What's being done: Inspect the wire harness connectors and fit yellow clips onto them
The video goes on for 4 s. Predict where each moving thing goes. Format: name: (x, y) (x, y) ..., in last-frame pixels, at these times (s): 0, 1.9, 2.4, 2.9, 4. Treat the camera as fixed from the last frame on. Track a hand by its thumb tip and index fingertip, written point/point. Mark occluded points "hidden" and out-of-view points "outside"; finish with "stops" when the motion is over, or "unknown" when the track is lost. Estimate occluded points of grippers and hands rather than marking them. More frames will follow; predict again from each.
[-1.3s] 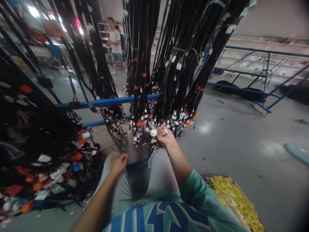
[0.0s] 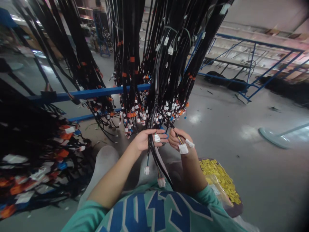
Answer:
black wire harness with white connectors: (154, 143) (162, 152) (169, 151) (176, 150) (161, 153)
right hand: (173, 129)/(174, 138) (225, 209)/(220, 204) (213, 190)/(214, 193) (220, 196)/(213, 194) unknown

